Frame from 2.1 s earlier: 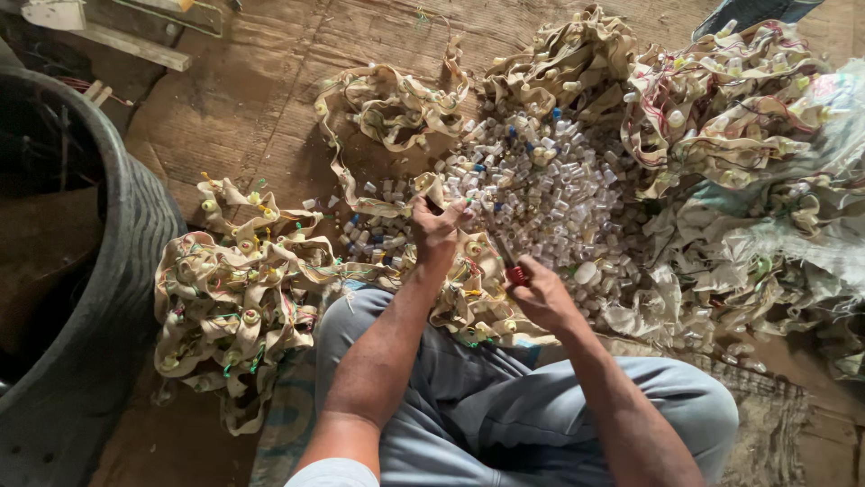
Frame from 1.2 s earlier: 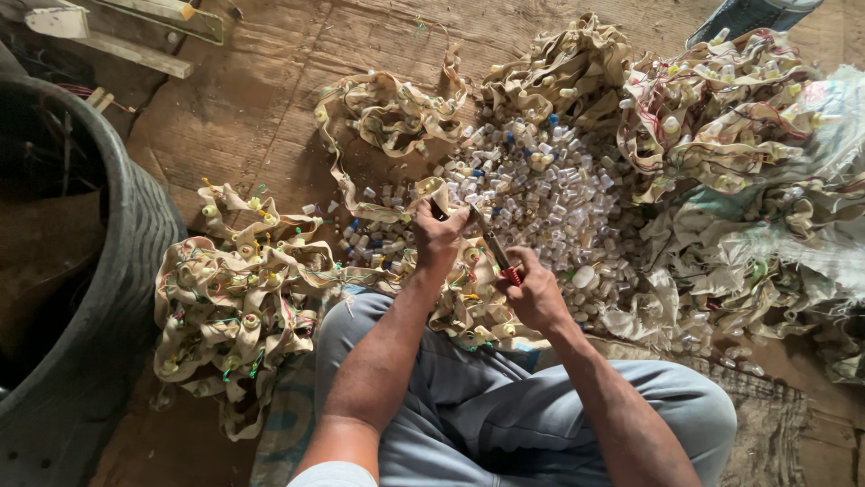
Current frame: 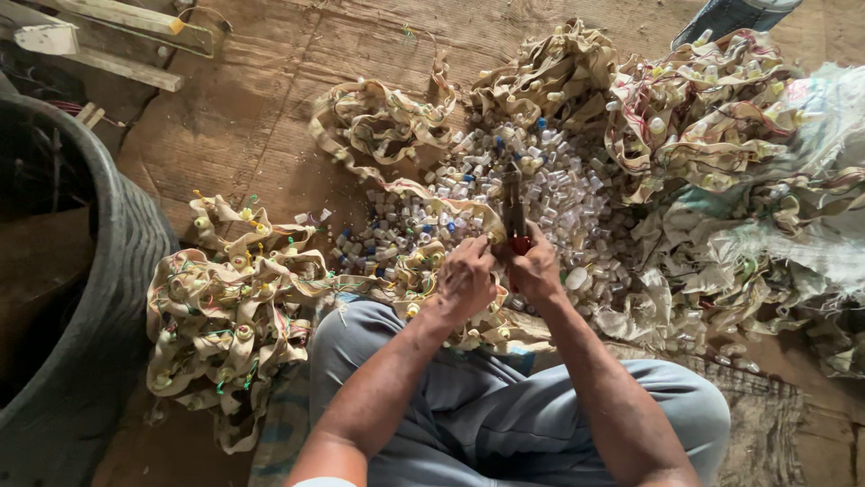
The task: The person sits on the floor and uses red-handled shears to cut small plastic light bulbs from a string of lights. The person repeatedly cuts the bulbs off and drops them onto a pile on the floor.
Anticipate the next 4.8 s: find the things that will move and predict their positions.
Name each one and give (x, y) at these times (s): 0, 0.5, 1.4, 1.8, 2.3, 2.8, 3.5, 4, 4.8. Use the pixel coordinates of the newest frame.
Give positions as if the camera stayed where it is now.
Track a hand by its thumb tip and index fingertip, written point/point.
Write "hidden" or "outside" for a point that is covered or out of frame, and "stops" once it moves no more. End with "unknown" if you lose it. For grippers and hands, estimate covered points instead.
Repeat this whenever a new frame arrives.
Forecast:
red-handled shears: (516, 227) (507, 247) (528, 230) (529, 238) (518, 241) (507, 250) (490, 257) (488, 258) (523, 239)
beige strip of string lights: (480, 219) (479, 233) (476, 226) (469, 224) (463, 223) (432, 206) (433, 209) (433, 208) (455, 215)
left hand: (485, 276)/(491, 267) (479, 239)/(487, 237) (495, 247)/(489, 240) (492, 242)/(480, 229) (486, 245)/(476, 234) (452, 219)/(446, 219) (454, 226)/(439, 228) (455, 221)/(441, 220) (454, 251)/(463, 249)
right hand: (497, 246)/(505, 231) (494, 246)/(499, 241) (505, 246)/(518, 236) (511, 239)/(524, 238) (503, 243)/(510, 241) (509, 268)/(504, 259) (498, 284)/(497, 255) (491, 288)/(477, 277) (510, 250)/(509, 252)

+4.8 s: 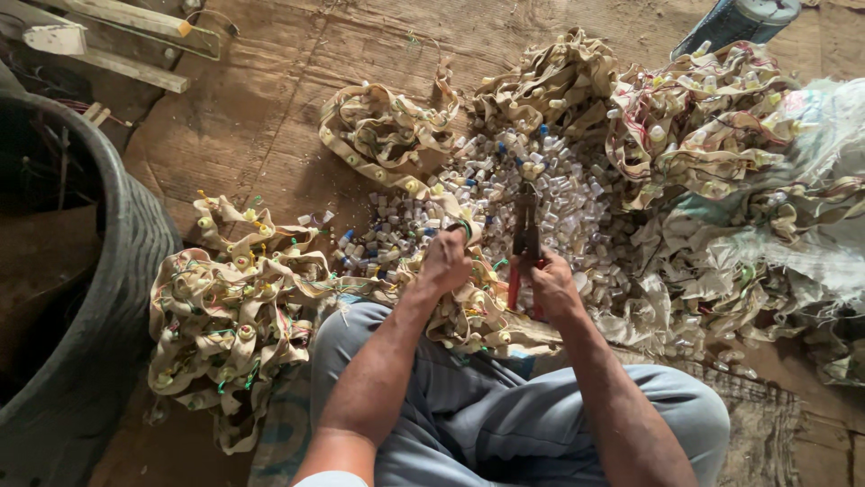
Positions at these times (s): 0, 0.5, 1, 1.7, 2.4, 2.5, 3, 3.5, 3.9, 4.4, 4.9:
red-handled shears: (524, 243) (531, 230) (535, 232) (514, 248) (494, 265) (494, 265) (494, 261) (513, 257) (537, 242) (523, 238) (524, 232)
beige strip of string lights: (457, 219) (477, 231) (471, 228) (434, 211) (446, 213) (448, 213) (438, 210) (441, 210) (484, 236) (477, 231) (465, 226)
left hand: (455, 255)/(464, 253) (478, 275)/(478, 264) (489, 249)/(487, 248) (458, 224)/(457, 226) (464, 226)/(461, 221) (464, 231)/(461, 222) (459, 225)/(463, 227) (453, 210)/(463, 222) (492, 259)/(484, 266) (495, 252)/(496, 253) (484, 253)/(483, 258)
right hand: (512, 253)/(510, 256) (508, 239)/(517, 235) (508, 243)/(515, 238) (512, 265)/(508, 258) (497, 286)/(496, 260) (499, 286)/(498, 262) (491, 279)/(488, 273) (509, 256)/(507, 263) (520, 238)/(520, 229) (498, 253)/(511, 235) (504, 247)/(514, 232)

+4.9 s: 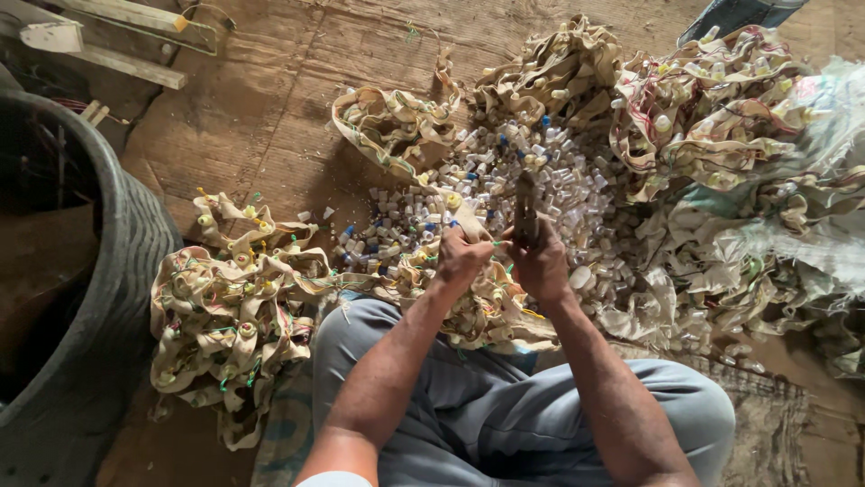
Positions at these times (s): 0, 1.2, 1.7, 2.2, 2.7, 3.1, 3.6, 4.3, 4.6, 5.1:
red-handled shears: (526, 227) (498, 256) (493, 260) (488, 263) (489, 264) (489, 260) (512, 242) (519, 205) (522, 213) (506, 213)
beige strip of string lights: (466, 222) (412, 207) (419, 205) (421, 206) (420, 206) (419, 208) (437, 202) (476, 223) (478, 223) (455, 219)
left hand: (485, 249)/(485, 253) (433, 212)/(433, 215) (442, 216)/(436, 211) (444, 218)/(438, 215) (443, 218)/(433, 210) (444, 217)/(433, 208) (448, 225)/(454, 221) (475, 257)/(473, 266) (484, 262)/(475, 240) (481, 226)/(480, 238)
right hand: (506, 243)/(516, 227) (501, 271)/(512, 286) (495, 279)/(507, 285) (484, 282)/(491, 272) (484, 282)/(492, 272) (484, 275)/(498, 270) (504, 260)/(506, 268) (495, 224)/(507, 224) (504, 225)/(509, 223) (488, 230)/(490, 222)

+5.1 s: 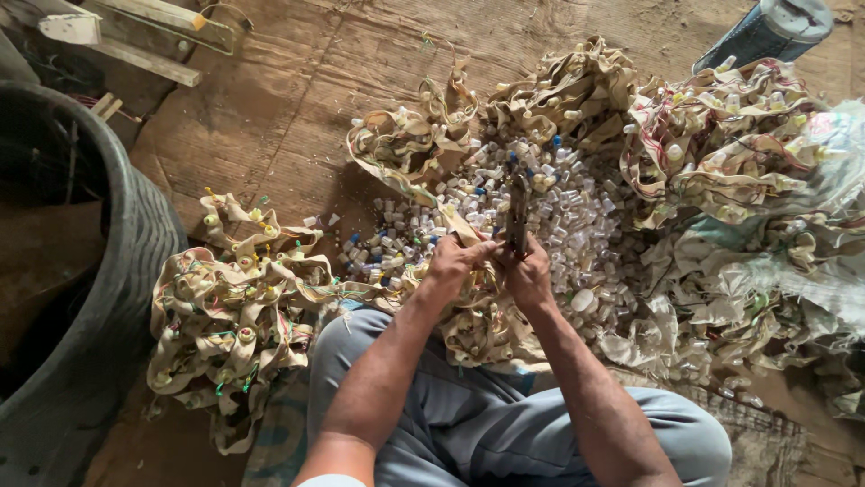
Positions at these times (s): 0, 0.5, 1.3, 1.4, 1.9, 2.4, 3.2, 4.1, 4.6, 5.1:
red-handled shears: (516, 230) (531, 227) (504, 268) (504, 269) (502, 268) (502, 265) (522, 252) (526, 235) (543, 236) (524, 257)
beige strip of string lights: (465, 233) (471, 234) (448, 217) (449, 217) (452, 217) (450, 215) (464, 228) (474, 233) (471, 231) (450, 217)
left hand: (490, 242)/(489, 252) (492, 244)/(490, 247) (468, 225)/(471, 224) (469, 226)/(471, 226) (470, 230)/(474, 234) (469, 228)/(473, 231) (463, 247)/(464, 260) (491, 244)/(492, 246) (488, 243)/(490, 246) (468, 233)/(459, 237)
right hand: (498, 245)/(500, 237) (508, 244)/(511, 233) (515, 294)/(510, 284) (512, 293)/(498, 282) (513, 293)/(502, 274) (512, 293)/(502, 287) (517, 261)/(513, 262) (502, 252)/(512, 245) (517, 241)/(521, 241) (517, 254)/(514, 268)

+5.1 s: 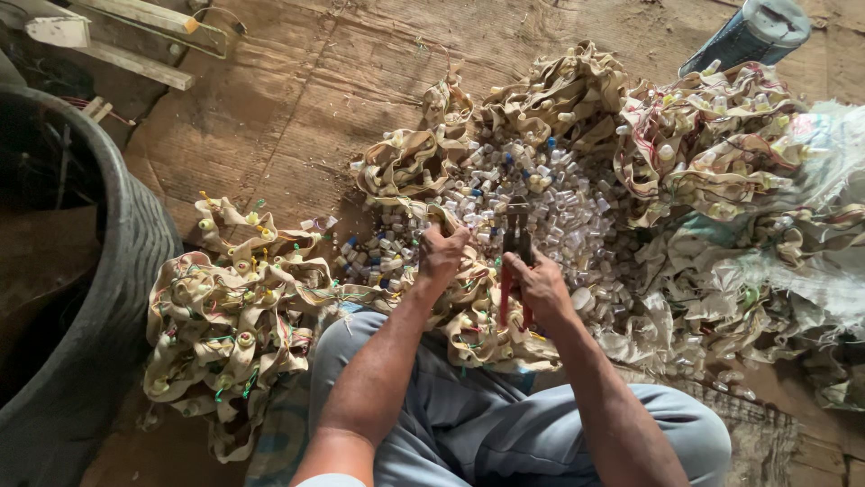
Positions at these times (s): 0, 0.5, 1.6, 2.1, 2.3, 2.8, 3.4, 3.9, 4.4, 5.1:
red-handled shears: (516, 257) (497, 275) (490, 273) (491, 280) (496, 285) (486, 279) (488, 267) (526, 242) (518, 229) (531, 226)
beige strip of string lights: (442, 219) (437, 218) (429, 225) (434, 224) (437, 222) (428, 219) (431, 217) (456, 224) (476, 255) (463, 236)
left hand: (460, 235)/(451, 239) (460, 225)/(457, 239) (456, 237)/(454, 239) (465, 255)/(469, 239) (462, 260)/(464, 240) (450, 228)/(446, 227) (450, 228)/(454, 220) (463, 253)/(473, 253) (477, 292)/(484, 293) (482, 248)/(475, 247)
right hand: (509, 254)/(506, 268) (496, 291)/(485, 274) (496, 294)/(495, 281) (478, 296)/(472, 283) (493, 279)/(489, 287) (487, 298)/(487, 315) (487, 285)/(479, 301) (518, 263)/(509, 257) (497, 253)/(502, 245) (506, 245)/(513, 241)

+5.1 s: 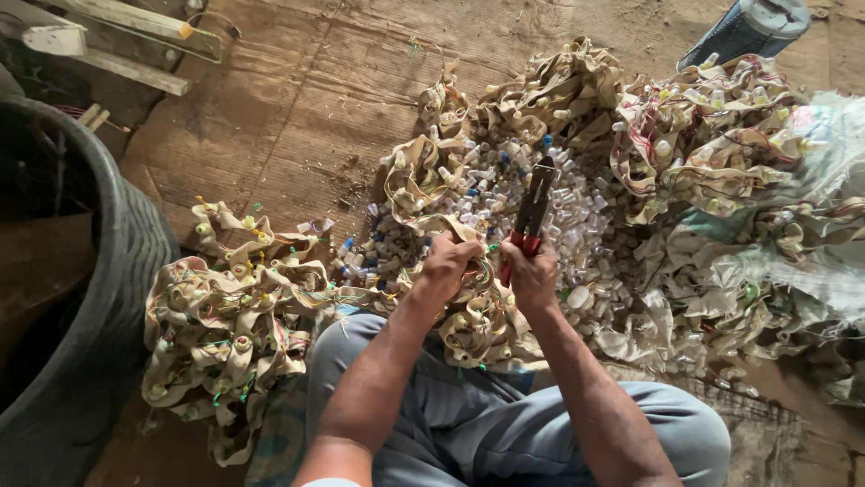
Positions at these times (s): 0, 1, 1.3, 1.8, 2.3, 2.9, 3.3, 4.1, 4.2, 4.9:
red-handled shears: (530, 223) (493, 263) (488, 262) (485, 262) (483, 264) (490, 258) (510, 250) (531, 222) (517, 225) (521, 233)
beige strip of string lights: (462, 234) (413, 213) (417, 212) (419, 213) (424, 212) (424, 211) (446, 216) (478, 245) (474, 246) (457, 235)
left hand: (481, 245)/(474, 245) (441, 210)/(436, 212) (447, 214)/(439, 217) (448, 213)/(443, 218) (451, 218)/(443, 219) (447, 220)/(444, 218) (450, 239)/(462, 238) (477, 245)/(486, 258) (481, 231)/(472, 257) (483, 241)/(467, 241)
right hand: (505, 242)/(513, 238) (498, 288)/(498, 270) (498, 285)/(492, 261) (491, 287)/(491, 260) (490, 292)/(488, 265) (486, 277)/(484, 277) (508, 265)/(505, 259) (503, 245)/(516, 230) (497, 256)/(510, 237) (499, 251)/(512, 238)

